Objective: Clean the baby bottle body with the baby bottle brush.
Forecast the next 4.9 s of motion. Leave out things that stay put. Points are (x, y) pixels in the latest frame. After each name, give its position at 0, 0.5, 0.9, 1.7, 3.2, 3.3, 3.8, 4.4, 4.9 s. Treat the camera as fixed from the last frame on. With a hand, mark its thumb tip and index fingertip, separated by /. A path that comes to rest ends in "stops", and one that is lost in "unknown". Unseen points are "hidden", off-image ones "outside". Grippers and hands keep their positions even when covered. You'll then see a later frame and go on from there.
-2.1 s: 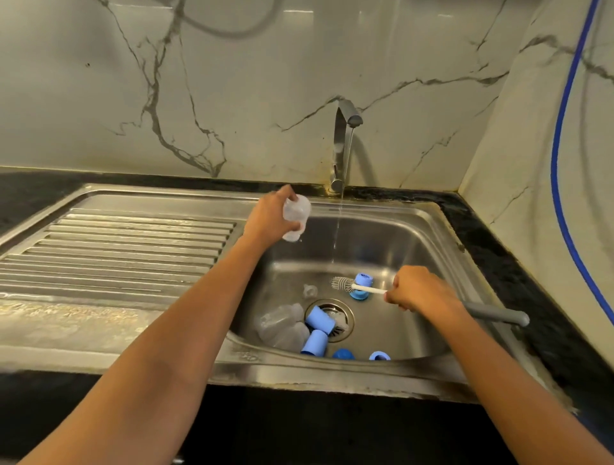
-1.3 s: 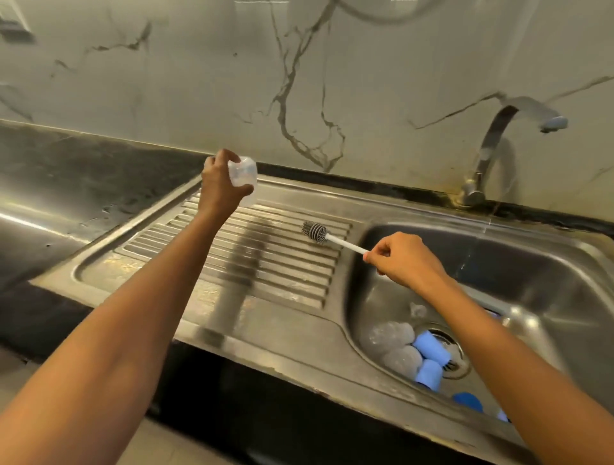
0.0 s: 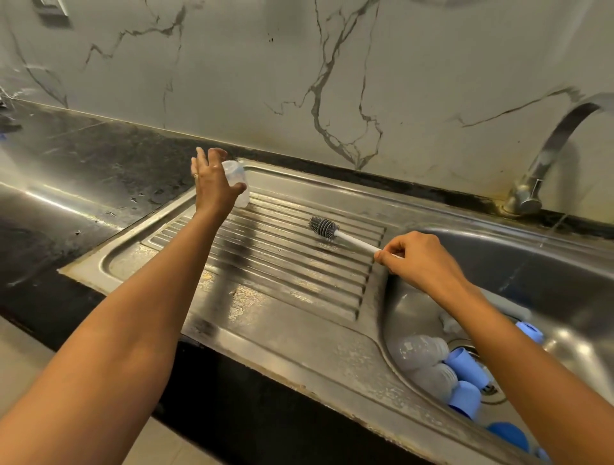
clear baby bottle body: (420, 351) (420, 351) (420, 351) (420, 351) (420, 351) (420, 351) (422, 356) (524, 270) (553, 262)
white and grey bottle brush: (371, 249) (395, 251) (397, 252) (390, 253) (542, 295) (566, 307) (595, 347) outside outside
left hand: (244, 184)/(224, 158) (246, 186)/(226, 162) (231, 178)/(224, 161) (228, 179)/(220, 164) (409, 218)/(403, 199) (435, 241)/(429, 221) (416, 362)/(429, 305) (534, 271)/(503, 248) (562, 247)/(539, 232)
right hand: (376, 252)/(380, 258) (401, 256)/(404, 263) (403, 256)/(408, 264) (395, 257)/(400, 266) (545, 300)/(551, 317) (569, 314)/(577, 334) (604, 358)/outside outside outside

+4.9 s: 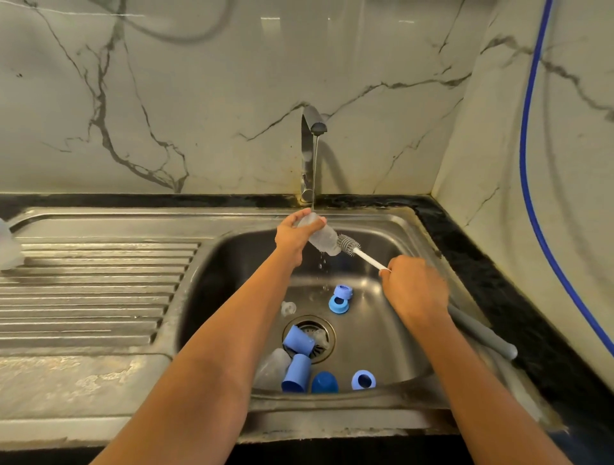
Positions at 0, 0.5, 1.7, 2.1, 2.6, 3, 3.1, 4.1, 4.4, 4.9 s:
clear baby bottle body: (320, 235) (320, 234) (303, 252) (311, 265) (309, 261) (302, 258) (308, 259) (294, 268) (303, 270) (297, 263)
white and grey bottle brush: (380, 267) (381, 256) (348, 266) (356, 275) (356, 274) (359, 275) (363, 273) (354, 284) (353, 277) (354, 277)
left hand: (326, 222)/(313, 214) (312, 210)/(303, 218) (314, 265)/(297, 236) (320, 278)/(304, 248) (319, 275)/(299, 242) (315, 270)/(296, 239) (319, 272)/(303, 240) (280, 245)/(280, 254) (292, 248)/(299, 256) (281, 245)/(294, 249)
right hand: (389, 262)/(394, 266) (389, 254)/(395, 257) (358, 273)/(358, 288) (364, 276)/(361, 294) (366, 275)/(363, 293) (366, 276)/(365, 294) (370, 274)/(367, 290) (365, 287)/(356, 300) (361, 280)/(354, 293) (364, 281)/(358, 292)

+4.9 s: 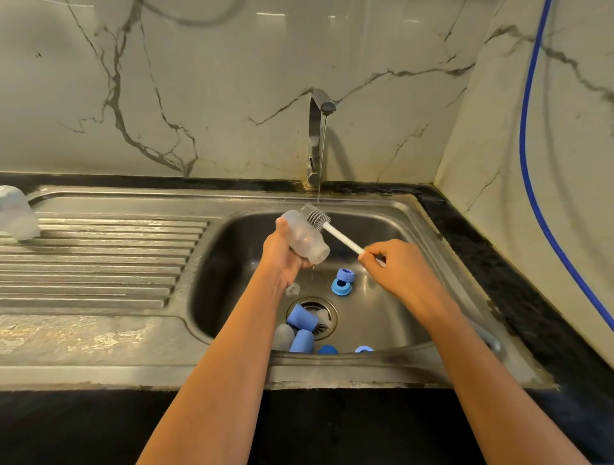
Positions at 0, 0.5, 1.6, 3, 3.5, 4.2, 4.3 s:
clear baby bottle body: (304, 237) (308, 239) (284, 233) (296, 228) (299, 223) (275, 228) (279, 225)
left hand: (288, 222)/(300, 227) (307, 218)/(307, 227) (275, 214)/(278, 227) (303, 212)/(297, 217) (309, 217)/(297, 216) (292, 215)/(279, 221) (295, 214)/(282, 221)
right hand: (368, 254)/(363, 265) (370, 252)/(366, 265) (363, 263)/(357, 275) (362, 254)/(354, 266) (370, 256)/(361, 269) (360, 262)/(349, 274) (361, 259)/(352, 271)

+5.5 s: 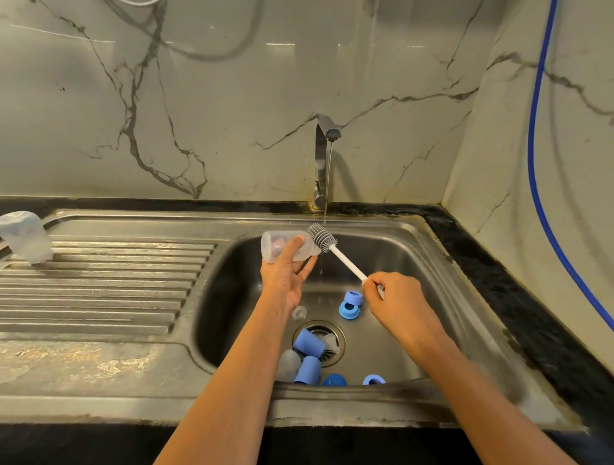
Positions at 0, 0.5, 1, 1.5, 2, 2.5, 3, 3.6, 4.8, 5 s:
clear baby bottle body: (289, 245) (289, 246) (294, 247) (290, 247) (284, 248) (280, 252) (288, 249) (286, 247) (283, 246) (276, 247)

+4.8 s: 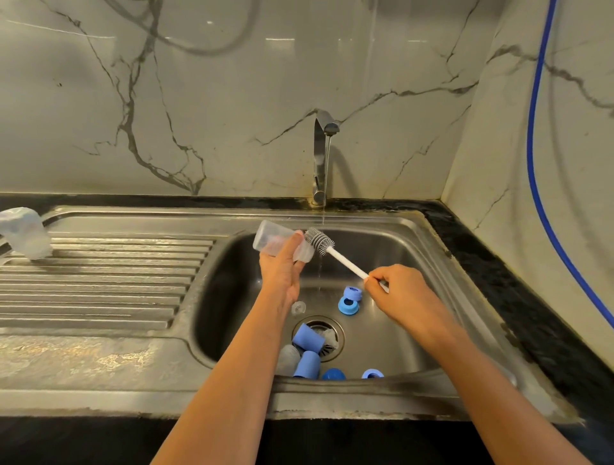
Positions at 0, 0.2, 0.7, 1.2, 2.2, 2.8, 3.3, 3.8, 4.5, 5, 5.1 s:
clear baby bottle body: (282, 242) (275, 243) (276, 241) (270, 242) (284, 244) (323, 215) (314, 210) (321, 229) (321, 205) (323, 175) (322, 177)
white and grey bottle brush: (363, 275) (354, 277) (356, 277) (352, 281) (361, 280) (391, 271) stops
left hand: (303, 236)/(285, 236) (295, 234)/(285, 236) (298, 237)/(287, 239) (294, 235)/(281, 239) (301, 243)/(286, 242) (337, 222)/(318, 210) (306, 197)/(312, 208) (314, 221)/(328, 232) (313, 194)/(332, 208) (314, 165)/(331, 181) (314, 167)/(331, 182)
right hand: (370, 276)/(368, 293) (363, 280)/(359, 296) (364, 281)/(362, 297) (360, 283)/(357, 300) (371, 283)/(369, 300) (403, 277)/(401, 281) stops

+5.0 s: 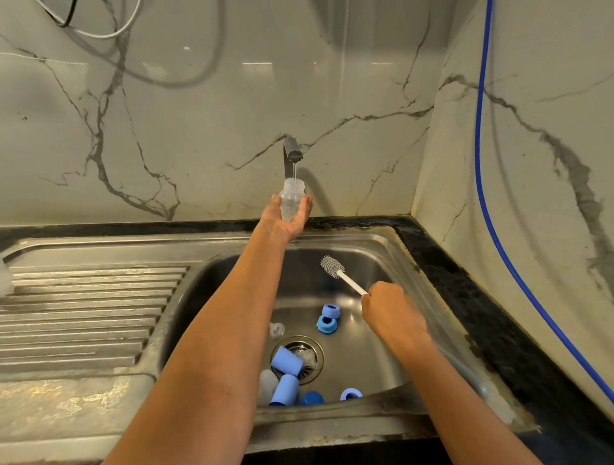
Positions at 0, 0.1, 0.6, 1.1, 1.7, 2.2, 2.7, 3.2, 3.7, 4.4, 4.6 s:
clear baby bottle body: (292, 198) (292, 200) (287, 244) (289, 272) (286, 291) (283, 288) (285, 282) (279, 281) (273, 277) (274, 286) (279, 285)
white and grey bottle brush: (361, 290) (362, 291) (362, 278) (351, 288) (325, 310) (321, 302) (324, 302) (322, 306) (327, 297) (338, 282) (327, 287)
left hand: (282, 189)/(301, 203) (282, 191)/(301, 204) (284, 229)/(281, 245) (295, 258)/(287, 272) (292, 283)/(268, 280) (289, 284)/(268, 279) (289, 276)/(271, 272) (283, 277)/(266, 272) (274, 272)/(262, 271) (276, 273)/(264, 281) (281, 273)/(267, 279)
right hand: (370, 296)/(370, 299) (371, 296)/(371, 299) (372, 278)/(370, 290) (356, 287)/(353, 294) (334, 311)/(337, 322) (330, 304)/(332, 316) (334, 303)/(330, 318) (330, 306)/(328, 319) (335, 296)/(332, 309) (347, 287)/(347, 283) (326, 283)/(328, 281)

